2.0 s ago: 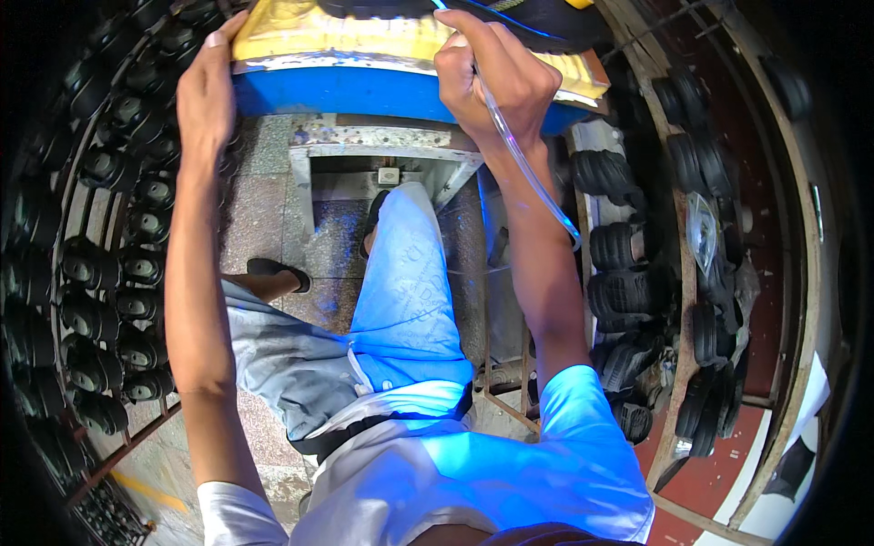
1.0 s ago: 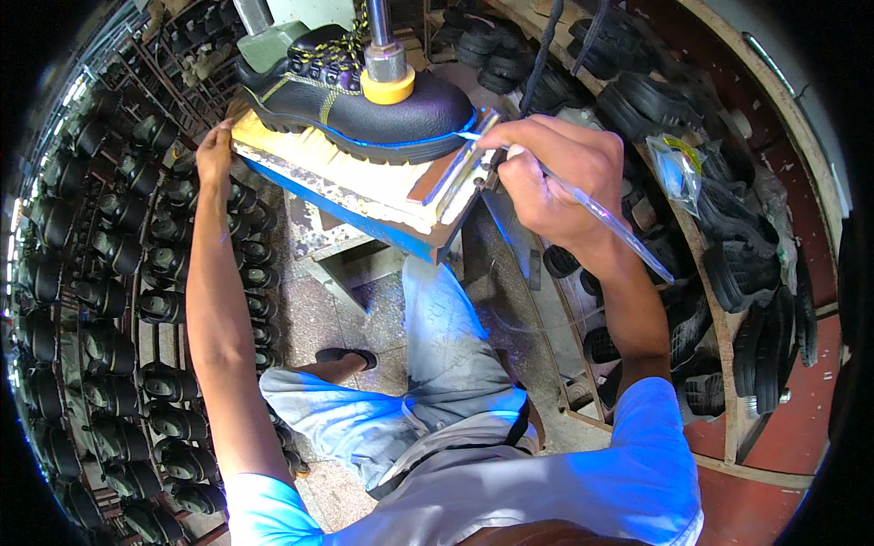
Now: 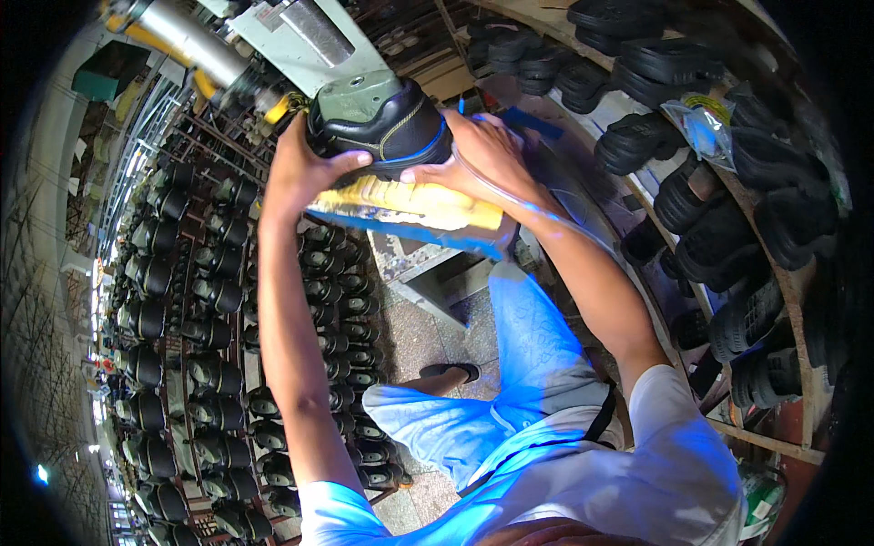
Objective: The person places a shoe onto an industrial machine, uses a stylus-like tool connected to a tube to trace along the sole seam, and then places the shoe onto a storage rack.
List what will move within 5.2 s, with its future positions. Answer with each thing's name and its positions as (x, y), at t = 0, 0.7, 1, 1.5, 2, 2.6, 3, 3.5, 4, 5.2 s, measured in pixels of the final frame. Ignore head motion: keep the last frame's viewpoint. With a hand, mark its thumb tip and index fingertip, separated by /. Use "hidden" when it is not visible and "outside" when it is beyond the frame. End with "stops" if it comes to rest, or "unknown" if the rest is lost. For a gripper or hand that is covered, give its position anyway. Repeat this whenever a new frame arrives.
marking pen with clear tube: (498, 188) (532, 149) (528, 128) (561, 119) (582, 143) (433, 369) (490, 299) (533, 142) (542, 125) (541, 103)
blue and yellow turntable platform: (417, 218) (439, 199) (411, 202) stops
black rubber sole: (389, 172) (396, 141) (375, 150) stops
black shoe upper on green last: (371, 123) (208, 269) (293, 378) (270, 361) (261, 409) (261, 409) hidden hidden hidden hidden
black shoe upper on green last: hidden hidden hidden hidden (277, 434) (335, 440) (413, 352) (326, 151) (364, 129) (366, 137)
left hand: (358, 160)/(319, 117) (242, 298)/(212, 253) (339, 374)/(295, 351) (290, 364)/(278, 340) (282, 419)/(263, 432) (353, 446)/(331, 456) (367, 359)/(333, 311) (313, 231)/(248, 190) (331, 202)/(284, 144) (309, 186)/(300, 157)
right hand: (408, 185)/(443, 113) (426, 157)/(434, 102) (433, 145)/(433, 106) (453, 123)/(462, 84) (487, 76)/(480, 50) (359, 415)/(359, 416) (446, 332)/(415, 324) (433, 150)/(435, 100) (439, 143)/(430, 102) (450, 133)/(445, 91)

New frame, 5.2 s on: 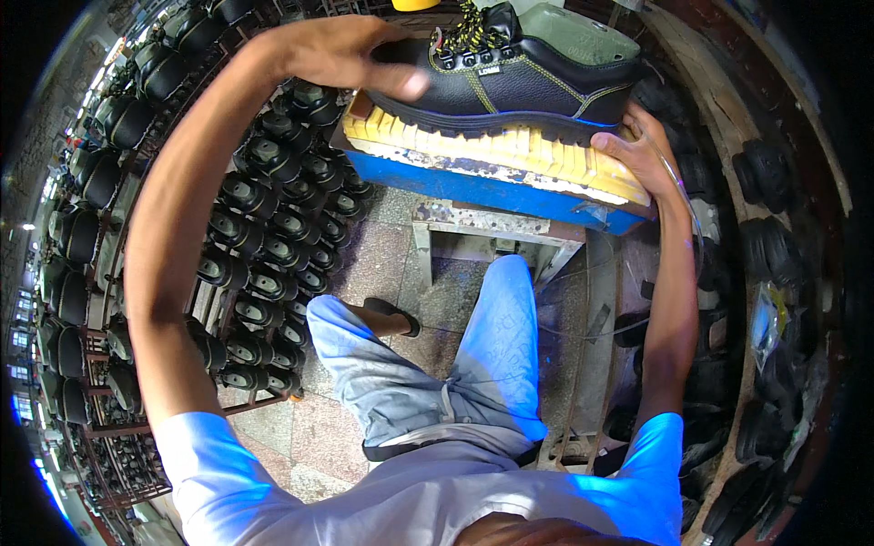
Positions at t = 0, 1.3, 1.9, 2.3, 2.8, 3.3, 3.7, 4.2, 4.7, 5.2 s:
marking pen with clear tube: (676, 184) (668, 204) (687, 217) (588, 248) (636, 333) (589, 270) (624, 223) (578, 277) (565, 230) (674, 267)
blue and yellow turntable platform: (492, 171) (492, 171) (494, 171) (493, 183) (489, 215) (472, 195) (476, 160) (495, 206) (508, 162) (503, 169)
black rubber sole: (492, 126) (492, 126) (490, 117) (484, 169) (508, 191) (463, 170) (481, 114) (504, 150) (596, 123) (520, 108)
black shoe upper on green last: (508, 75) (509, 75) (493, 75) (494, 114) (534, 158) (474, 137) (485, 79) (518, 117) (603, 109) (529, 82)
left hand: (415, 77)/(417, 39) (389, 91)/(388, 37) (375, 91)/(368, 47) (440, 226)/(416, 173) (573, 320)/(587, 296) (452, 261)/(440, 255) (376, 147)/(352, 133) (439, 238)/(432, 222) (348, 132)/(362, 114) (341, 104)/(357, 94)
right hand: (588, 138)/(600, 95) (591, 119)/(589, 96) (640, 123)/(630, 88) (601, 247)/(588, 234) (608, 303)/(585, 260) (527, 218)/(507, 204) (591, 155)/(573, 134) (561, 220)/(536, 192) (531, 152)/(516, 128) (652, 206)/(646, 187)

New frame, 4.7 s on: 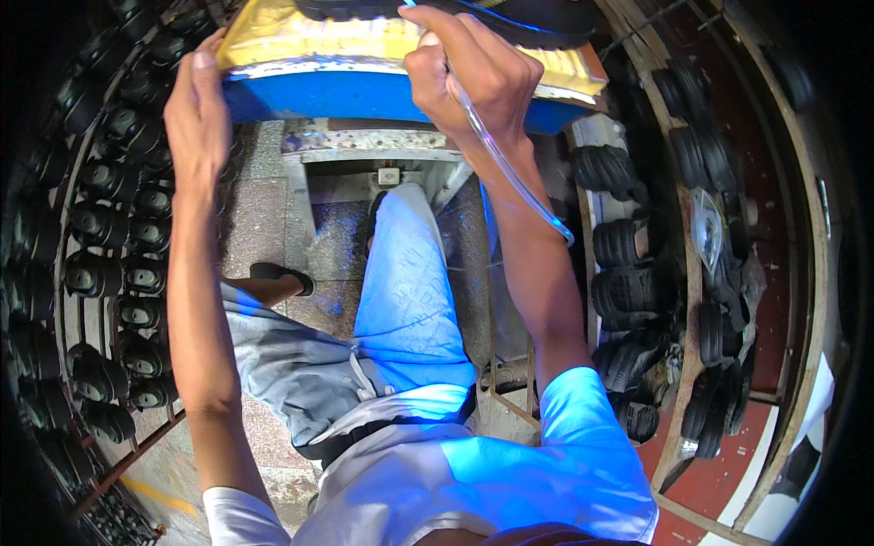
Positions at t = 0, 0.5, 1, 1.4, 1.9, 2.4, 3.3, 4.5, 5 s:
marking pen with clear tube: (481, 130) (618, 170) (671, 234) (557, 203) (526, 129) (558, 125) (621, 96) (311, 320) (415, 221)
blue and yellow turntable platform: (396, 75) (393, 90) (348, 104) (381, 69) (386, 79) (417, 86) (385, 73) stops
black rubber sole: (505, 27) (416, 23) (369, 68) (410, 18) (379, 2) outside (386, 6) stops
black shoe upper on green last: (519, 8) outside (386, 10) outside outside outside (168, 327) hidden hidden
black shoe upper on green last: hidden hidden hidden hidden hidden hidden (100, 433) (114, 444) (230, 339)
left hand: (202, 54)/(223, 38) (202, 33)/(222, 23) outside (207, 106)/(207, 86) outside unknown
right hand: (433, 40)/(415, 11) (586, 103)/(579, 81) (643, 167)/(635, 148) (515, 107)/(499, 59) (440, 37)/(496, 5) (451, 39)/(475, 3) (520, 28)/(542, 7) (222, 321)/(212, 300) (286, 302)/(258, 307)

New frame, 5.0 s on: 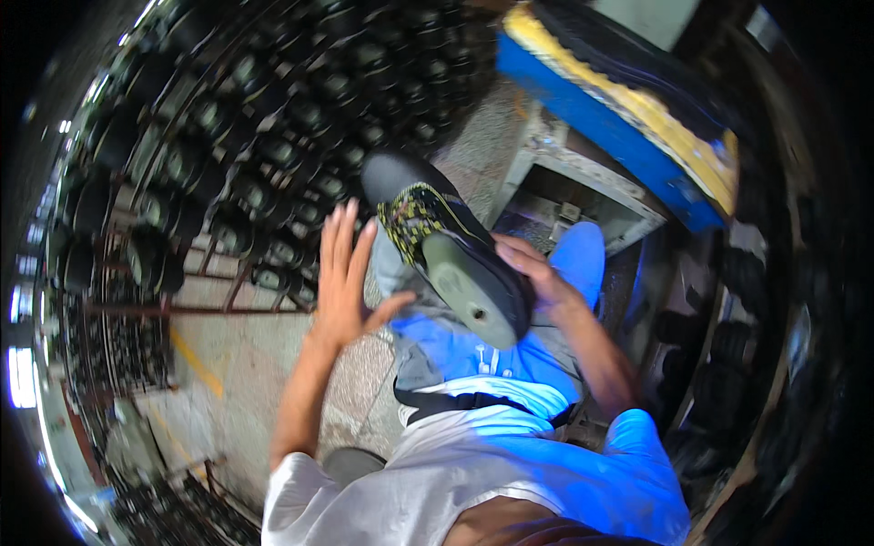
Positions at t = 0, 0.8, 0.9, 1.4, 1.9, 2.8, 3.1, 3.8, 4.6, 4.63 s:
marking pen with clear tube: (611, 239) (731, 197) (730, 198) (750, 196) (752, 203) (746, 199) (745, 201) (669, 247) (726, 258) (723, 255)
blue and yellow turntable platform: (615, 123) (615, 123) (615, 123) (615, 123) (615, 123) (615, 123) (615, 123) (624, 134) (587, 157) (579, 153)
black rubber sole: (635, 61) (635, 61) (635, 61) (635, 61) (635, 61) (635, 61) (635, 61) (636, 121) (622, 143) (618, 139)
black shoe upper on green last: (448, 248) (653, 43) (665, 55) (656, 45) (650, 43) (650, 49) (649, 46) (687, 86) (659, 114) (657, 112)
left hand: (413, 293)/(377, 223) (546, 45)/outside (570, 55)/outside (540, 17)/outside (553, 19)/outside (543, 18)/outside (544, 17)/outside (594, 147)/(604, 102) (649, 252)/(663, 236) (644, 245)/(654, 231)
right hand: (493, 251)/(458, 247) (684, 127)/(702, 90) (684, 129)/(696, 94) (696, 127)/(703, 100) (697, 129)/(710, 102) (708, 114)/(704, 99) (707, 115)/(704, 102) (674, 235)/(665, 225) (713, 211)/(693, 182) (710, 208)/(690, 179)

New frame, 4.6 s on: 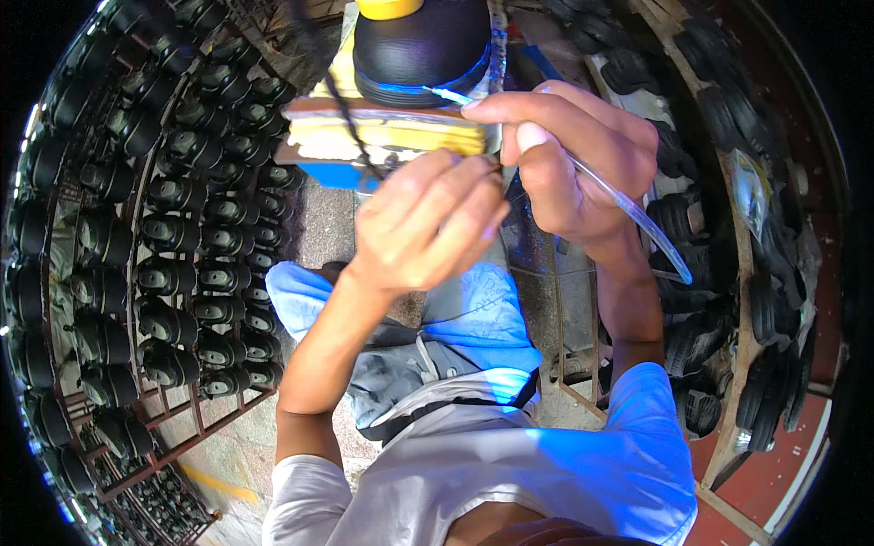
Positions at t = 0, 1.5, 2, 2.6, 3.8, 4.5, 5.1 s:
marking pen with clear tube: (584, 171) (511, 127) (592, 127) (675, 163) (564, 109) (611, 54) (467, 112)
blue and yellow turntable platform: (396, 130) (411, 88) (436, 76) (417, 98) (404, 83) (426, 75) (426, 75)
black rubber sole: (414, 97) (443, 15) (443, 22) (432, 58) (407, 20) (327, 17) (327, 17)
black shoe upper on green last: (421, 45) outside (442, 4) (440, 8) outside (320, 341) hidden
left hand: (490, 200)/(487, 182) (273, 113)/(270, 81) (240, 77)/(261, 52) (268, 20)/(282, 20) outside (302, 364)/(253, 321) (165, 392)/(161, 386)
right hand: (532, 121)/(487, 100) (449, 59)/(423, 44) (551, 50)/(530, 28) (624, 101)/(613, 80) (454, 44)/(493, 8) (521, 16)/outside (307, 47)/(321, 6)

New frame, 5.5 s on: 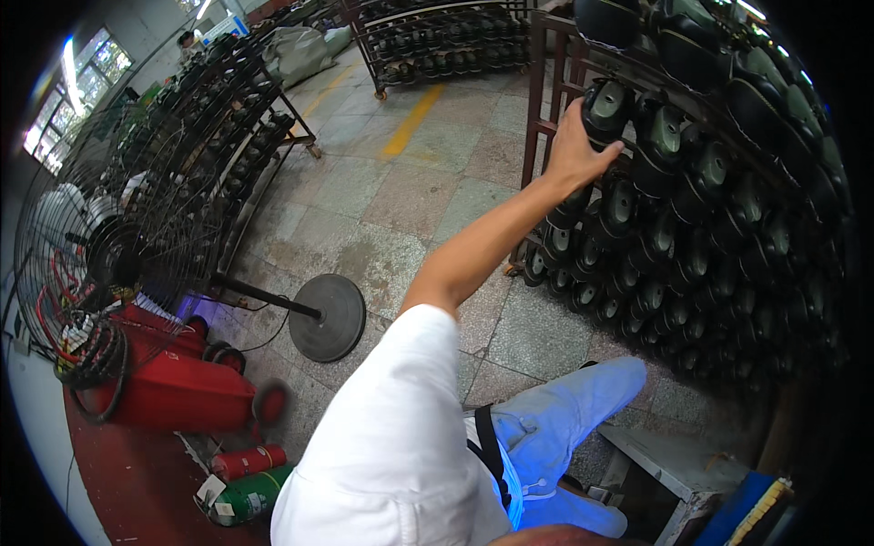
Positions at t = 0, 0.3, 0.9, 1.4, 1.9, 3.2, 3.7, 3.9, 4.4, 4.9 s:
marking pen with clear tube: (684, 523) (691, 463) outside outside outside hidden outside hidden hidden hidden
black shoe upper on green last: (605, 112) (591, 124) (624, 495) hidden hidden hidden hidden hidden hidden hidden
left hand: (617, 145)/(581, 97) (602, 156)/(569, 116) (621, 436)/(693, 450) unknown
right hand: (761, 487)/(777, 476) (705, 407)/(702, 375) (628, 536)/(642, 482) unknown

